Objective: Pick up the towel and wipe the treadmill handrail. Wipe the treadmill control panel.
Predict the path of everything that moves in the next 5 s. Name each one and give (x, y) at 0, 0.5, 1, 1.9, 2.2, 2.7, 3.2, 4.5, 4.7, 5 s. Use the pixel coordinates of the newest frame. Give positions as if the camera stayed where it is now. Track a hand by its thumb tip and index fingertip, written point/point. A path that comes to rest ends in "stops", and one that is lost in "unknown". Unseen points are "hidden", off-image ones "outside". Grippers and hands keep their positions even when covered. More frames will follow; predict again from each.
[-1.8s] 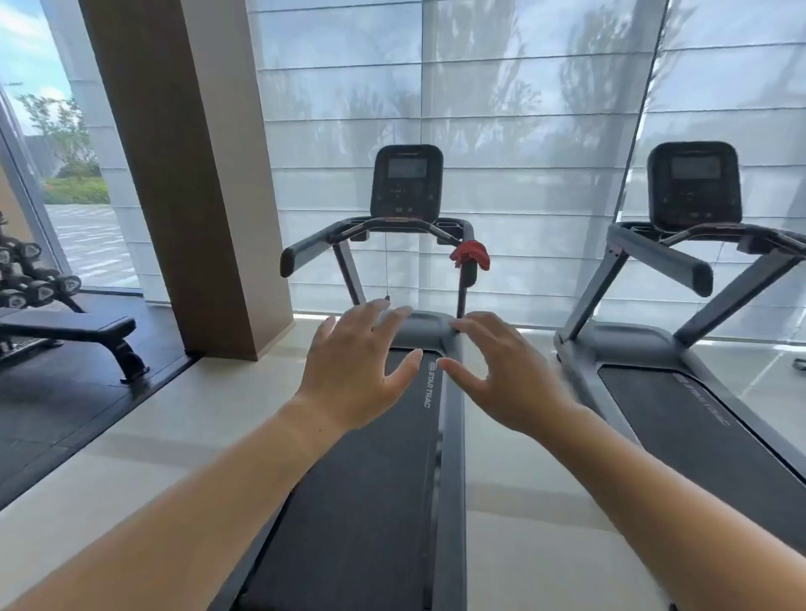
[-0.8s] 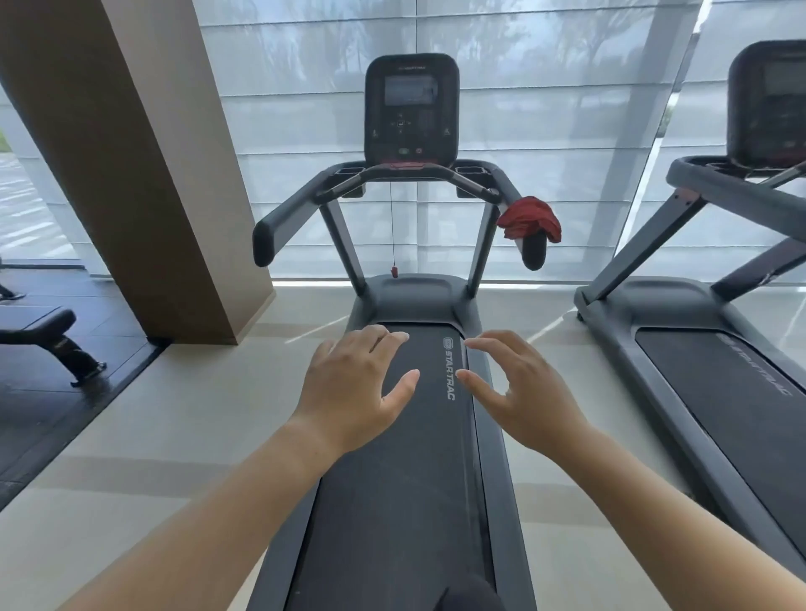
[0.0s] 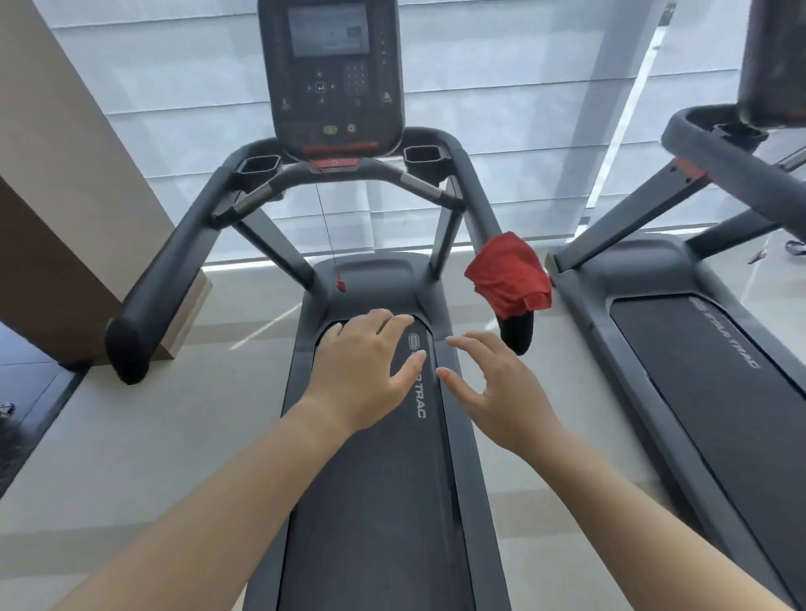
red towel: (509, 273) (509, 273) (509, 273) (510, 275) (508, 263) (455, 195) (375, 117) (320, 31) (312, 19) (310, 32)
left hand: (421, 349)/(410, 322) (439, 254)/(436, 239) (453, 222)/(457, 213) (486, 223)/(485, 213) (479, 214)/(476, 204) (423, 162)/(419, 160) (342, 101)/(341, 98) (291, 47)/(288, 43) (288, 35)/(285, 29) (284, 38)/(280, 22)
right hand: (440, 368)/(446, 338) (464, 269)/(473, 256) (480, 246)/(496, 228) (486, 269)/(510, 242) (507, 248)/(508, 237) (453, 185)/(455, 167) (374, 110)/(375, 92) (322, 32)/(320, 13) (314, 26)/(312, 4) (302, 37)/(306, 19)

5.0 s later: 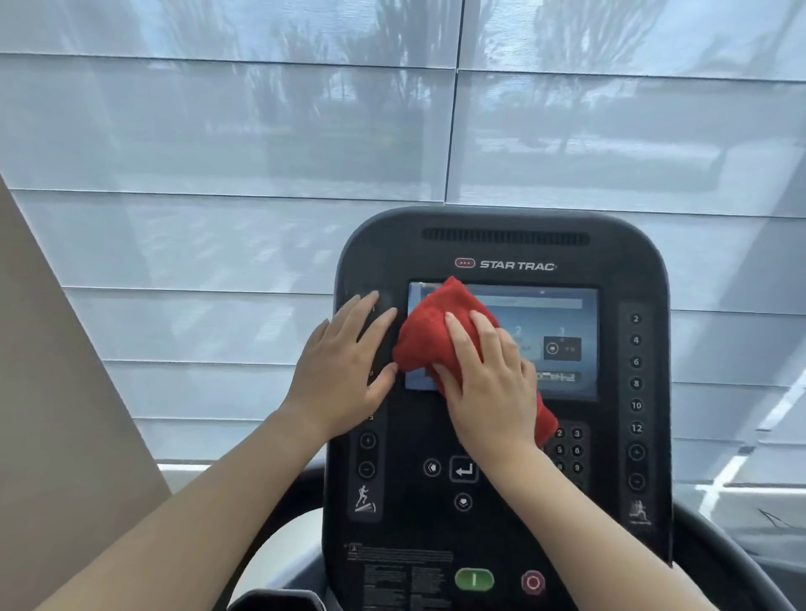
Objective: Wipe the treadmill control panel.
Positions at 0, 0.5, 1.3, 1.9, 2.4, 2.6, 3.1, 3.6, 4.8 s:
red towel: (463, 353) (463, 329) (438, 253) (427, 262) (409, 254) (405, 288) (409, 331) (422, 348) (437, 312)
left hand: (394, 362)/(388, 311) (387, 339)/(385, 282) (376, 325)/(362, 259) (358, 361)/(343, 295) (356, 370)/(333, 304) (351, 376)/(335, 311) (347, 399)/(334, 337) (348, 400)/(335, 337) (352, 380)/(336, 312)
right hand: (440, 359)/(455, 319) (435, 337)/(451, 297) (409, 250)/(427, 216) (396, 258)/(421, 222) (384, 248)/(402, 216) (381, 288)/(399, 252) (386, 329)/(407, 296) (399, 339)/(422, 306) (413, 305)/(432, 271)

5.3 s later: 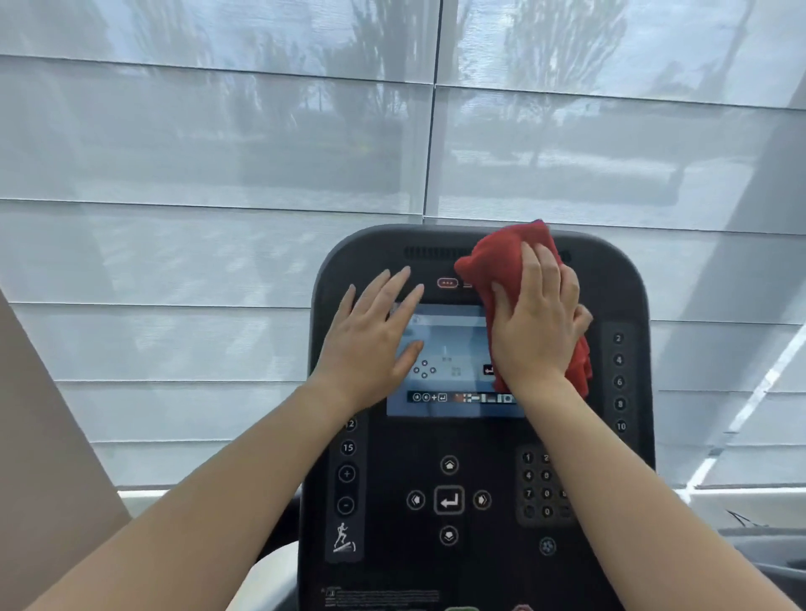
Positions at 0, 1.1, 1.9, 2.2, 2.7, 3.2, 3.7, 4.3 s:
red towel: (525, 299) (595, 275) (635, 389) (632, 368) (632, 394) (632, 407) (619, 465) (594, 508)
left hand: (420, 340)/(417, 283) (495, 318)/(484, 265) (521, 354)/(519, 308) (527, 358)/(521, 313) (526, 370)/(526, 317) (519, 386)/(520, 331) (499, 456)/(502, 403) (468, 515)/(466, 450)
right hand: (500, 280)/(525, 247) (566, 261)/(584, 220) (606, 383)/(619, 345) (606, 357)/(621, 320) (604, 385)/(624, 349) (603, 399)/(622, 362) (583, 463)/(594, 419) (559, 504)/(565, 459)

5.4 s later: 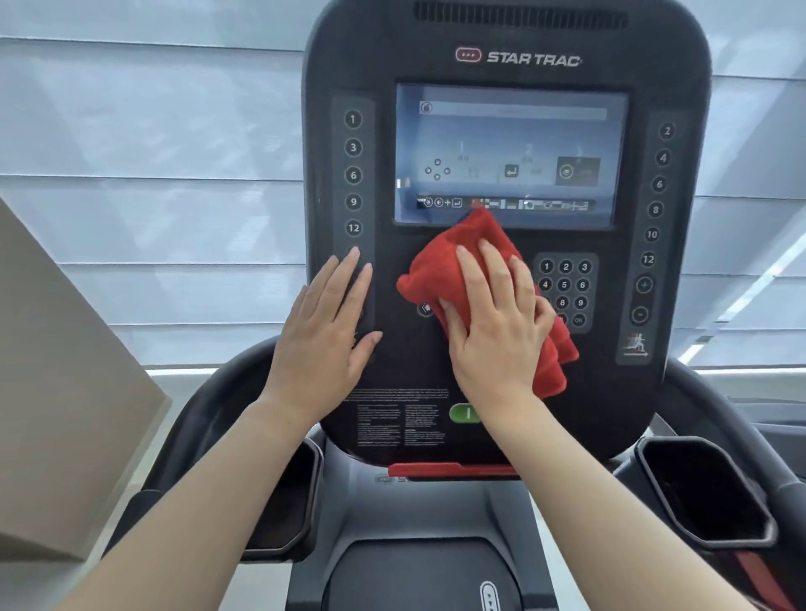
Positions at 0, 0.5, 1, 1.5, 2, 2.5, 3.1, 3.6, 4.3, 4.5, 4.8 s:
red towel: (486, 299) (444, 324) (401, 211) (405, 276) (416, 322) (519, 321) (598, 333) (605, 369) (579, 408) (553, 409) (571, 378)
left hand: (375, 329)/(362, 265) (353, 348)/(331, 275) (322, 304)/(303, 214) (320, 301)/(303, 234) (328, 362)/(306, 283) (370, 386)/(374, 311) (428, 404)/(414, 339) (440, 411)/(411, 357) (434, 426)/(415, 369) (434, 427)/(414, 370) (445, 417)/(423, 360)
right hand: (448, 294)/(463, 251) (405, 327)/(414, 281) (361, 205)/(372, 156) (368, 279)/(375, 232) (381, 323)/(388, 278) (489, 318)/(503, 278) (570, 325)/(589, 285) (577, 359)/(597, 320) (542, 409)/(541, 376) (508, 415)/(502, 384) (535, 378)/(544, 341)

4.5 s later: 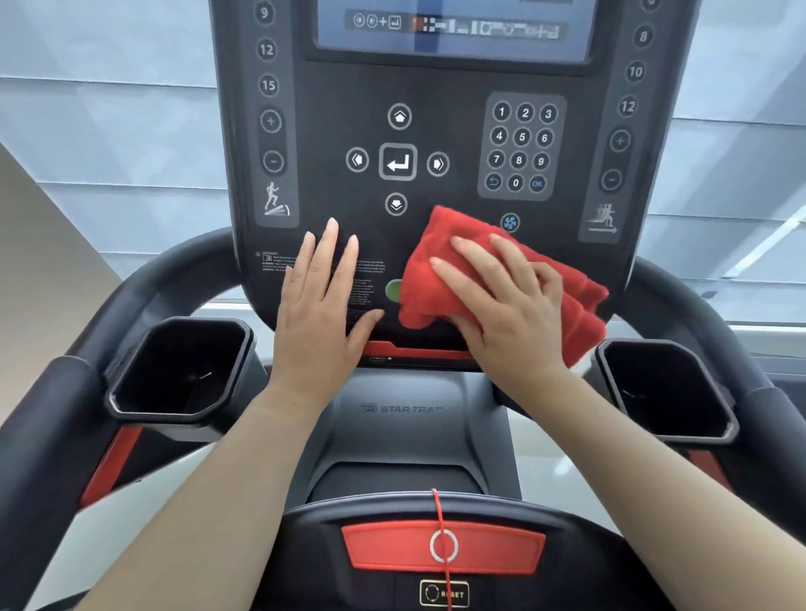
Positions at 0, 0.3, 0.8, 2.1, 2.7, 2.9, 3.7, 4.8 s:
red towel: (499, 285) (522, 250) (588, 239) (644, 142) (542, 273) (512, 264) (423, 282) (345, 251)
left hand: (372, 308)/(348, 240) (383, 296)/(357, 228) (476, 282)/(470, 203) (526, 234)/(518, 122) (404, 276)/(391, 184) (364, 288)/(353, 199) (289, 308)/(271, 246) (224, 342)/(238, 323)
right hand: (450, 294)/(443, 255) (483, 252)/(494, 206) (556, 233)/(583, 189) (616, 131)/(639, 81) (496, 283)/(495, 232) (462, 271)/(465, 218) (379, 292)/(363, 249) (305, 250)/(314, 202)

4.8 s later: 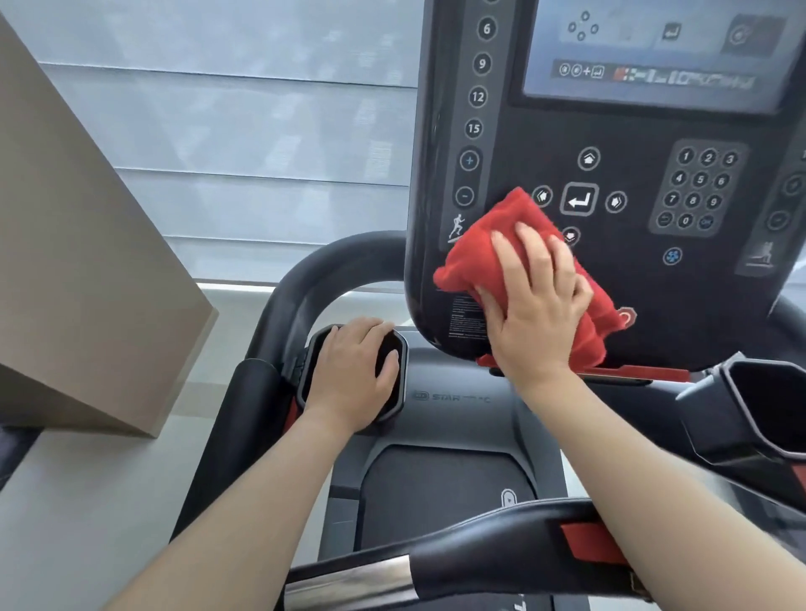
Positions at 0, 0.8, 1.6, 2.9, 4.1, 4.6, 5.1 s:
red towel: (526, 280) (498, 298) (566, 257) outside (662, 223) (740, 325) outside
left hand: (393, 352)/(389, 331) (374, 347)/(370, 324) (450, 236)/(445, 182) (441, 72)/outside (564, 219)/(560, 151) (645, 308)/(651, 231) (785, 514)/outside
right hand: (482, 276)/(500, 234) (458, 300)/(450, 263) (528, 255)/(549, 211) outside (614, 231)/(636, 177) (721, 310)/(736, 259) outside

